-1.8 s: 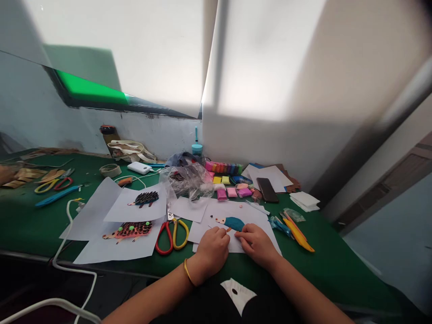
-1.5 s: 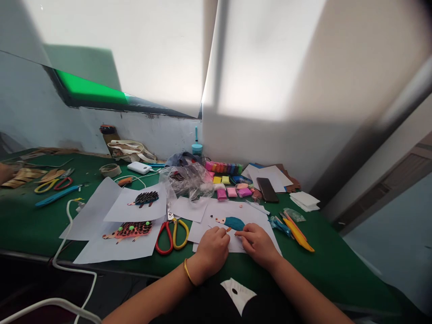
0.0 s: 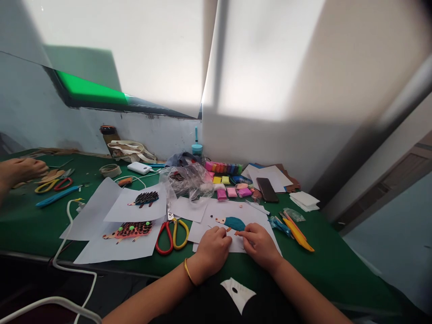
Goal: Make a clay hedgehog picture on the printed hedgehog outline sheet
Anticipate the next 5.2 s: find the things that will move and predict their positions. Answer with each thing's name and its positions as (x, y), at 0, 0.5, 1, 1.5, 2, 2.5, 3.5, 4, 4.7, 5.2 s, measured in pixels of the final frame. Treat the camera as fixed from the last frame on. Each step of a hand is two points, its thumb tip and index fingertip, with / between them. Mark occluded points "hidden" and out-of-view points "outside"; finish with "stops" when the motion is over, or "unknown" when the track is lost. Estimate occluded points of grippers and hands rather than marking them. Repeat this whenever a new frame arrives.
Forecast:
left hand: (227, 245)/(228, 246) (227, 244)/(228, 246) (227, 245)/(228, 246) (230, 244)/(239, 236) (227, 246)/(229, 247) (226, 247)/(228, 249) (227, 247)/(229, 248) (227, 247)/(230, 248) (229, 252)/(234, 255) (226, 253)/(231, 255)
right hand: (244, 238)/(236, 235) (242, 238)/(234, 236) (243, 236)/(235, 234) (246, 233)/(239, 232) (241, 239)/(235, 236) (244, 237)/(235, 231) (244, 238)/(235, 231) (242, 239)/(233, 234) (255, 230)/(249, 218) (247, 242)/(249, 214)

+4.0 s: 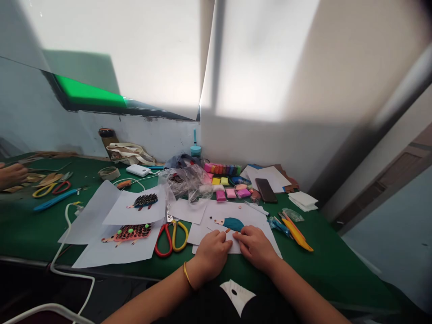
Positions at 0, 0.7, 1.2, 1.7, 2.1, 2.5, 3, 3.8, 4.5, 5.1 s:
left hand: (227, 249)/(229, 249) (228, 254)/(234, 256) (226, 254)/(231, 256) (217, 242)/(222, 241) (214, 236)/(223, 230) (214, 235)/(223, 229) (215, 235)/(223, 232) (215, 237)/(220, 239) (214, 237)/(219, 237) (226, 249)/(233, 243)
right hand: (241, 240)/(233, 236) (255, 231)/(248, 219) (247, 243)/(249, 215) (249, 232)/(246, 216) (255, 229)/(247, 216) unknown

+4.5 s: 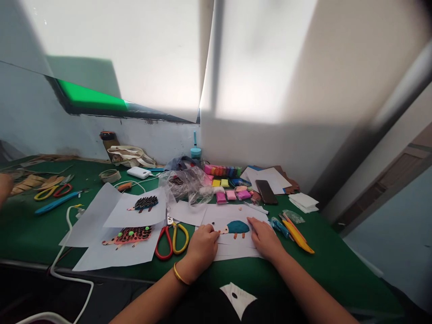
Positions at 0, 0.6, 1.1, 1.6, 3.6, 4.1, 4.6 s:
left hand: (214, 239)/(219, 239) (227, 251)/(233, 245) (231, 253)/(234, 253) (230, 250)/(230, 251) (195, 179)/(194, 175) unknown
right hand: (255, 232)/(247, 219) (255, 231)/(248, 219) (248, 236)/(238, 227) (238, 233)/(229, 230) (240, 218)/(238, 212) stops

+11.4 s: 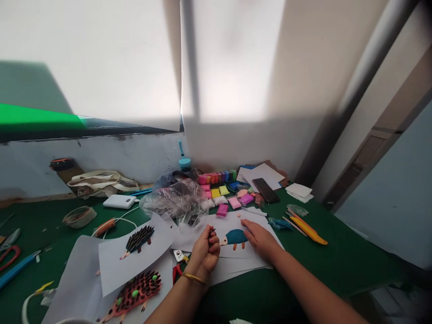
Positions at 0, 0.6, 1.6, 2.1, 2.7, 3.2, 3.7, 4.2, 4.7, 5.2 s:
small dark clay lump: hidden hidden (215, 239) hidden hidden hidden (241, 226) stops
handful of dark sunflower seeds: (212, 233) (212, 244) hidden hidden hidden hidden hidden hidden (221, 238) (236, 261)
left hand: (209, 225)/(211, 229) (208, 235)/(210, 239) (236, 251)/(234, 258) (241, 256)/(238, 262) (241, 256)/(237, 263) (237, 258)/(235, 264) (238, 266)/(237, 272) (235, 249)/(233, 257) (220, 231)/(220, 234) (234, 252)/(234, 256)
right hand: (244, 232)/(241, 221) (245, 235)/(241, 223) (218, 234)/(212, 234) (213, 229)/(209, 230) (228, 222)/(226, 221) (247, 224)/(241, 220) (259, 237)/(250, 225) (254, 239)/(249, 229) (257, 237)/(250, 228) (236, 261)/(237, 262)

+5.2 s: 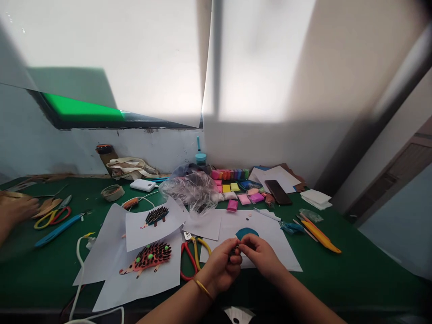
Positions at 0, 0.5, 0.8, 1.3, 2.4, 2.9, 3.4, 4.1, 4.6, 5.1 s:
scissors with red and yellow handles: (193, 249) (193, 249) (193, 249) (193, 249) (193, 249) (193, 249) (193, 249) (191, 258) (244, 258) hidden
handful of dark sunflower seeds: (238, 246) (241, 253) (219, 237) (223, 239) hidden hidden hidden hidden hidden hidden
left hand: (237, 238)/(237, 242) (241, 245)/(239, 248) (219, 227)/(221, 233) (223, 226)/(222, 234) (229, 215)/(226, 223) (212, 221)/(209, 228) (214, 220)/(211, 227) (193, 203)/(190, 210) (190, 199)/(188, 205) (219, 211)/(218, 218)
right hand: (238, 245)/(239, 247) (245, 248)/(247, 252) (262, 229)/(264, 232) (265, 229)/(263, 228) (265, 227)/(263, 230) (265, 227)/(263, 230) (253, 226)/(251, 230) (186, 266)/(187, 252) (243, 268)/(233, 251) unknown

